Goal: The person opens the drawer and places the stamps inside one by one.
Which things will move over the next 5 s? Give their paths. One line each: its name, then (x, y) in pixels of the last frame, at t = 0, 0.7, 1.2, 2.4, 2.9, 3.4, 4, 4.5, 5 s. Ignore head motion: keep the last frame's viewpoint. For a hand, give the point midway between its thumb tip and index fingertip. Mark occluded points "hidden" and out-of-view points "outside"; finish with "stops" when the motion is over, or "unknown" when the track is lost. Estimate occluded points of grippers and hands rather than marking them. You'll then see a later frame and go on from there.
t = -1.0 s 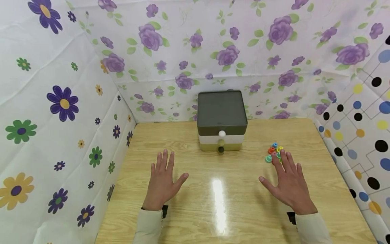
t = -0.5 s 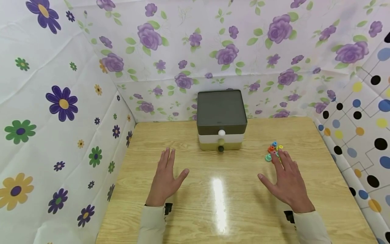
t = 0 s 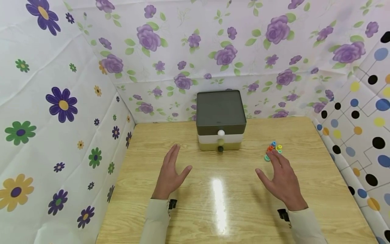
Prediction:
left hand: (183, 154) (191, 143) (195, 134) (199, 130) stops
right hand: (258, 161) (242, 155) (224, 145) (216, 133) (216, 132) (216, 133) (216, 135) (216, 138) (216, 141)

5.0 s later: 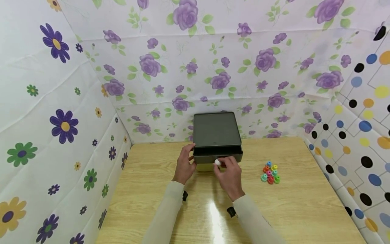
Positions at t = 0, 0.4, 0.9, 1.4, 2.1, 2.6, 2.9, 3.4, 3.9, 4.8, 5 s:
dark gray drawer with white knob: (218, 157) (218, 159) (219, 161) (219, 161) (219, 162) (219, 162) (220, 164) (220, 167) (221, 169) stops
left hand: (194, 151) (193, 151) (192, 150) (192, 147) (192, 141) stops
right hand: (213, 161) (213, 164) (214, 166) (214, 166) (214, 167) (215, 168) (215, 169) (215, 175) (215, 179) (217, 186) (217, 186)

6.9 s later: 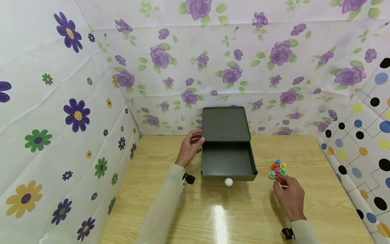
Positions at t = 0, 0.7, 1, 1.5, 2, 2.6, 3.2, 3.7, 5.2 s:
green stamp: hidden (286, 176) (287, 176) (286, 175) (287, 176) (281, 165) (263, 159) (246, 161) (238, 170)
right hand: (273, 178) (282, 175) (282, 175) (281, 175) (282, 175) (277, 162) (261, 157) (244, 160) (234, 159)

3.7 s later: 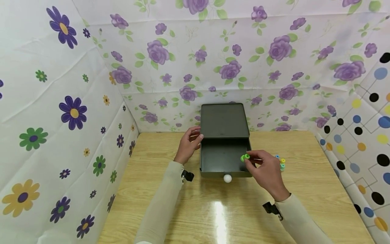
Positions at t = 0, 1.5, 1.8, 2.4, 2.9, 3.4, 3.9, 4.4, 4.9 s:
green stamp: (245, 157) (236, 167) stops
right hand: (242, 156) (233, 156) (234, 155) (241, 153) (254, 152) (269, 158) (275, 165) (274, 167) (273, 169)

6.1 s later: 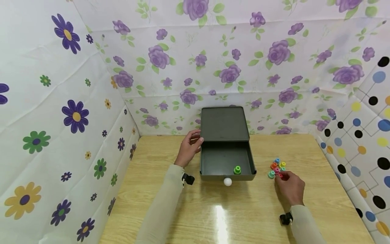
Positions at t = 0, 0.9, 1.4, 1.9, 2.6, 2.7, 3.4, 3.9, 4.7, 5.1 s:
red stamp: (280, 176) (282, 167) (274, 158) (265, 154) (250, 155) (249, 155) (243, 156) (240, 163) stops
right hand: (274, 174) (275, 164) (267, 155) (259, 151) (244, 153) (243, 154) (236, 155) (236, 155) (239, 153) (247, 152)

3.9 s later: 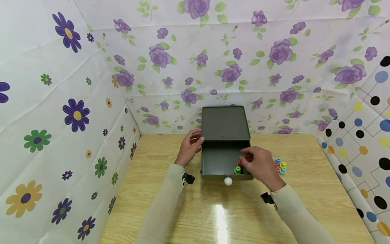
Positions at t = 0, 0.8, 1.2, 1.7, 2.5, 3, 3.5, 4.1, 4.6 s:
right hand: (237, 155) (240, 152) (247, 152) (258, 154) (279, 164) (278, 167) (277, 168) (279, 167) (279, 163)

